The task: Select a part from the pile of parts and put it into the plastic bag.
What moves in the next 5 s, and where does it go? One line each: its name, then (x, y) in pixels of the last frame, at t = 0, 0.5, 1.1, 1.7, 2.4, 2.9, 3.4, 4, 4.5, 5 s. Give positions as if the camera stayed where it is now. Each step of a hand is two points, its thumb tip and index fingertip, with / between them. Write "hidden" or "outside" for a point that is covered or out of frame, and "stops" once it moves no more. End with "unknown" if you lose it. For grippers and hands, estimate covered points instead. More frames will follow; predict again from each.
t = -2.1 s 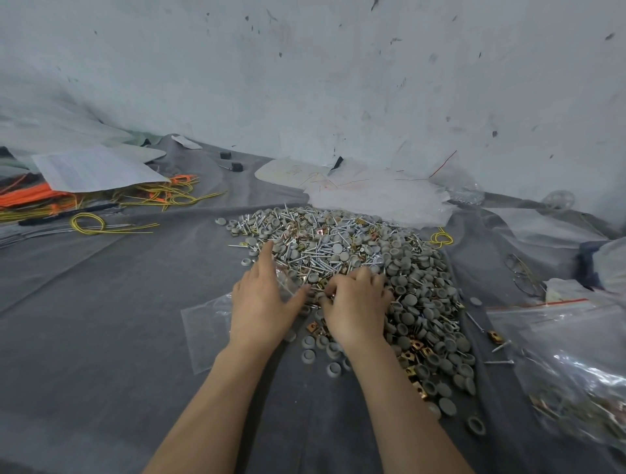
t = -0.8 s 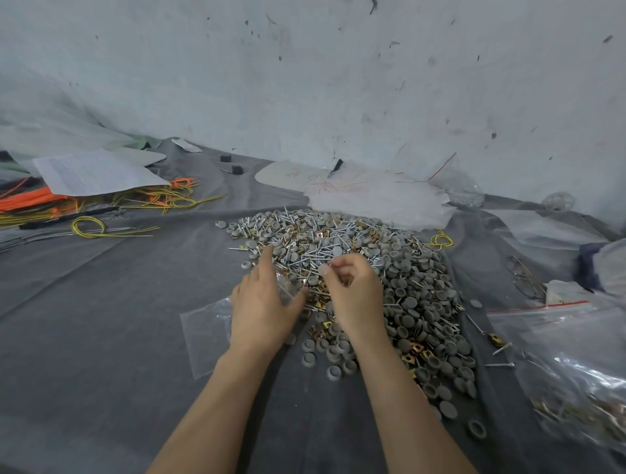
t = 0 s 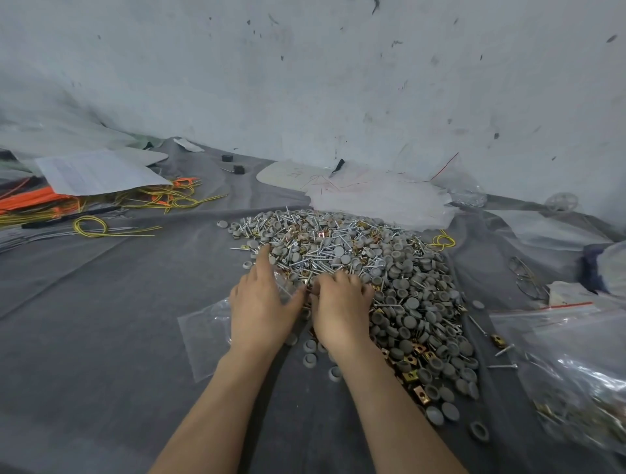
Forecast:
small clear zip bag of parts: (225, 329) (226, 328) (227, 328) (226, 329) (229, 296) (218, 242) (237, 323) stops
small brass clip: hidden hidden hidden hidden hidden hidden (334, 275) (330, 268) (304, 275) hidden
left hand: (304, 282)/(263, 239) (304, 283)/(264, 239) (305, 286)/(269, 241) (307, 285)/(267, 241) (284, 249)/(237, 220) (261, 203)/(200, 166) (316, 286)/(284, 240) stops
right hand: (317, 286)/(314, 278) (315, 288)/(311, 281) (322, 267)/(311, 255) (328, 272)/(326, 269) (326, 280)/(323, 276) (327, 294)/(313, 285) (333, 272)/(333, 268) (336, 267)/(334, 259) (310, 273)/(300, 261) (324, 290)/(320, 283)

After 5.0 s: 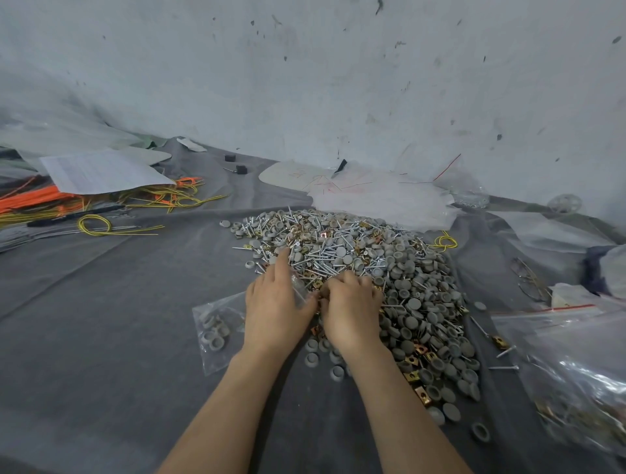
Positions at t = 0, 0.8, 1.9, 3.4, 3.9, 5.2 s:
left hand: (316, 289)/(285, 241) (315, 290)/(285, 242) (295, 269)/(258, 235) (320, 280)/(323, 278) (315, 270)/(318, 253) (316, 304)/(289, 242)
right hand: (326, 289)/(322, 283) (325, 280)/(325, 277) (306, 293)/(307, 282) (338, 271)/(335, 266) (325, 271)/(317, 276) (311, 279)/(306, 279)

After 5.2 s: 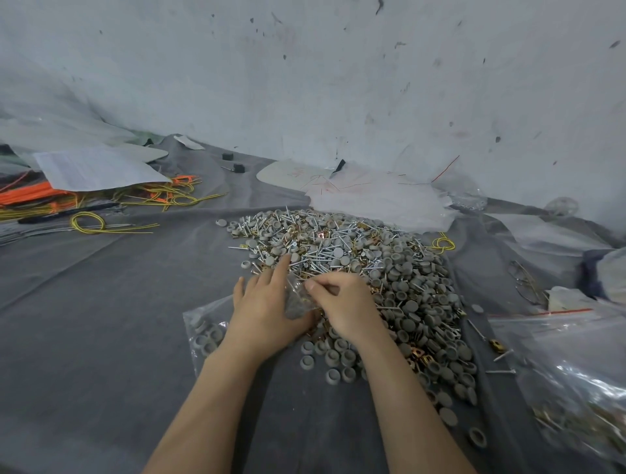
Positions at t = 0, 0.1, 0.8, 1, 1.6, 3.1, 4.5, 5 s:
left hand: (312, 306)/(285, 242) (313, 304)/(285, 244) (306, 292)/(277, 245) (298, 286)/(268, 247) (298, 285)/(265, 247) (320, 308)/(274, 246) (310, 302)/(275, 248) (305, 295)/(275, 244)
right hand: (307, 281)/(302, 281) (314, 278)/(305, 274) (318, 281)/(311, 273) (307, 294)/(309, 288) (310, 295)/(300, 289) (332, 264)/(335, 258) (321, 271)/(324, 268) (324, 271)/(321, 254)

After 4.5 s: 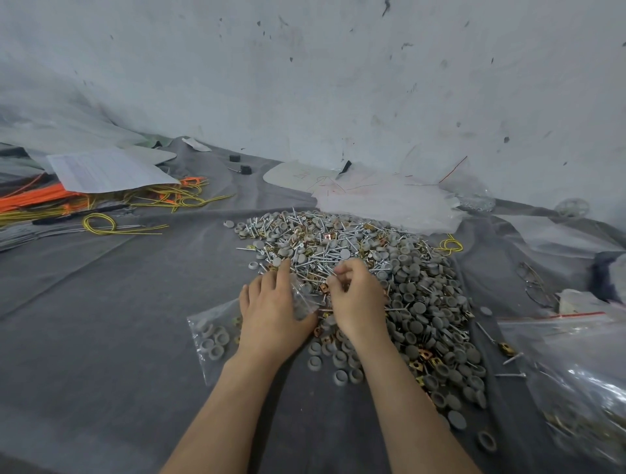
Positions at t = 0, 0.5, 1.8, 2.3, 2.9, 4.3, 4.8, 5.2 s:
left hand: (317, 302)/(282, 249) (312, 295)/(283, 245) (310, 296)/(279, 246) stops
right hand: (329, 272)/(331, 269) (331, 272)/(328, 255) (317, 284)/(308, 268) (322, 268)/(324, 262) (314, 287)/(326, 285) (315, 292)/(320, 289) (294, 283)/(288, 282) (314, 295)/(313, 286)

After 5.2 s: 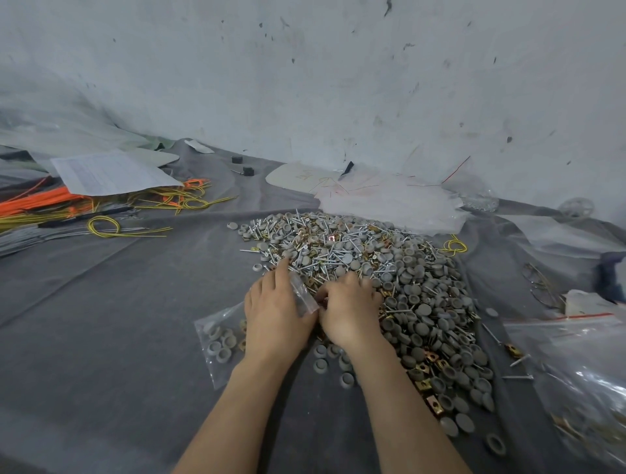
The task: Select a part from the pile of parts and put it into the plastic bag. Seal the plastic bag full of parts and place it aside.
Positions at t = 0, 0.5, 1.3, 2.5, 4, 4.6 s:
small clear zip bag of parts: (241, 330) (240, 332) (240, 331) (243, 295) (480, 278) hidden
large clear bag with red zip strip: (581, 387) (581, 387) (581, 387) (581, 387) outside outside
left hand: (311, 297)/(282, 249) (316, 296)/(282, 249) (313, 299)/(283, 247) (308, 271)/(255, 217) (485, 208)/(473, 226) outside
right hand: (319, 297)/(317, 288) (322, 289)/(319, 288) (321, 300)/(326, 297) (282, 270)/(286, 280) (601, 306)/(584, 306) outside

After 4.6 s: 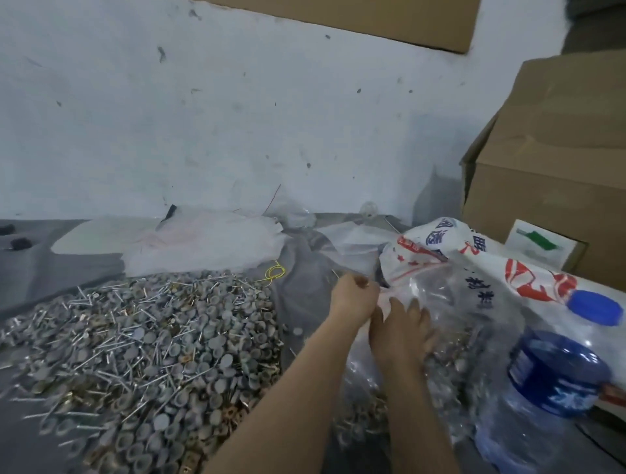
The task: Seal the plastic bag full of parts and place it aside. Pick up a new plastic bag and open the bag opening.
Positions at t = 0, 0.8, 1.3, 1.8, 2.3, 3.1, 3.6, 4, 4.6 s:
empty clear zip bag: hidden hidden (137, 234) (118, 329) (123, 350) (78, 366) (91, 360) (85, 361) (25, 346)
empty clear zip bag: hidden hidden hidden (119, 327) (113, 340) stops
large clear bag with red zip strip: (425, 362) hidden hidden (377, 359) stops
left hand: (372, 290)/(374, 298) (120, 233)/(125, 230) (113, 236)/(120, 236) (91, 341)/(122, 333) (111, 383)/(118, 378) (120, 383)/(128, 391) (127, 386)/(139, 390) (119, 382)/(109, 401) (112, 386)/(117, 387)
right hand: (380, 304)/(393, 293) (151, 263)/(157, 245) (158, 222)/(150, 224) (85, 382)/(110, 328) (121, 383)/(127, 360) (122, 378)/(119, 367) (131, 374)/(121, 383) (137, 373)/(134, 388) (77, 378)/(74, 399)

